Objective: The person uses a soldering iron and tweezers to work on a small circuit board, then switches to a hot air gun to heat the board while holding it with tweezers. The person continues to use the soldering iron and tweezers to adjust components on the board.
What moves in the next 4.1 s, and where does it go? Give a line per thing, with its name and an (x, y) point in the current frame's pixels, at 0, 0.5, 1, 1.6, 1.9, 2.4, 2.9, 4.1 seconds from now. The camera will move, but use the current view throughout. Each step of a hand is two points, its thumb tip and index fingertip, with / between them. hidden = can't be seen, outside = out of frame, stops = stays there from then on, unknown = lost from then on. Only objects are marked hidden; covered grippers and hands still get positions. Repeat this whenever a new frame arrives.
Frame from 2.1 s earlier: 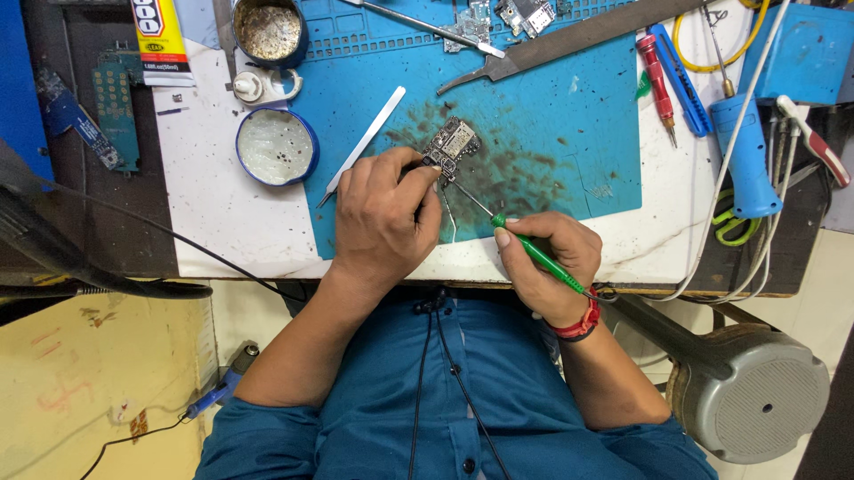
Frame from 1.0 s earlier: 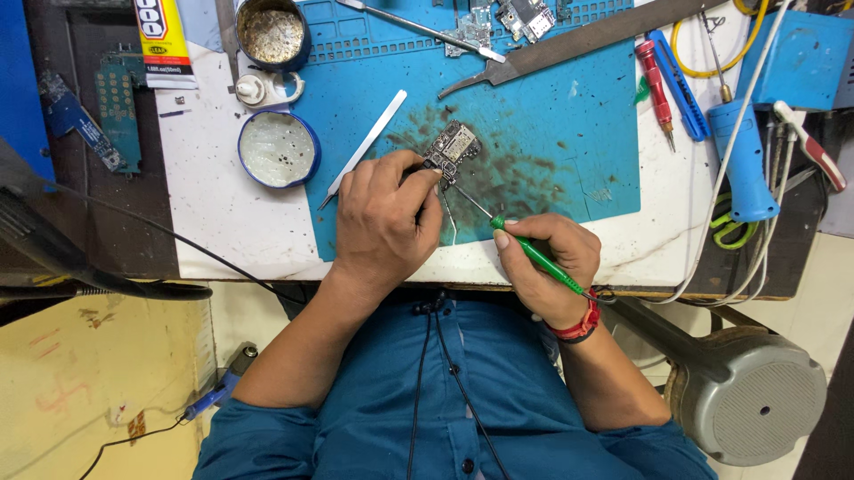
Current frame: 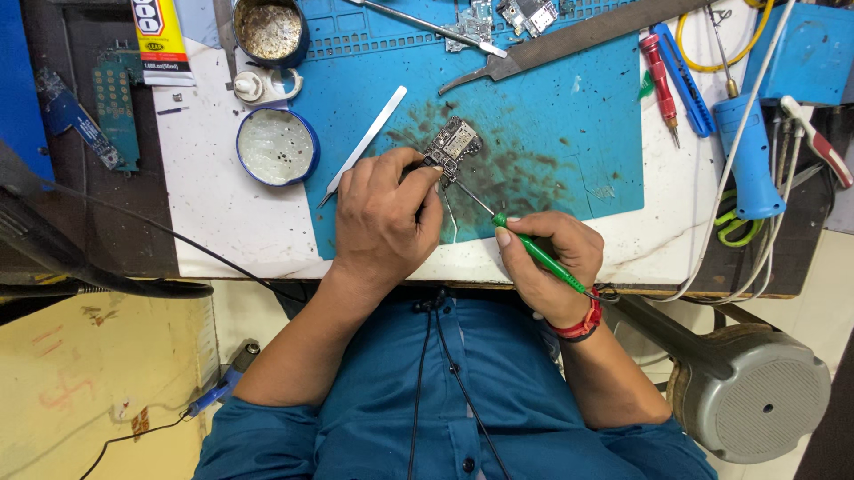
green soldering iron: (524, 240) (524, 241) (523, 241) (521, 240) (522, 240) (524, 239) (523, 238) (674, 281)
right hand: (505, 231)/(514, 225) (504, 229)/(513, 224) (501, 229)/(510, 225) (503, 228)/(511, 223) (503, 228)/(511, 222) (504, 227)/(513, 221) (504, 226)/(513, 222) (669, 236)/(675, 242)

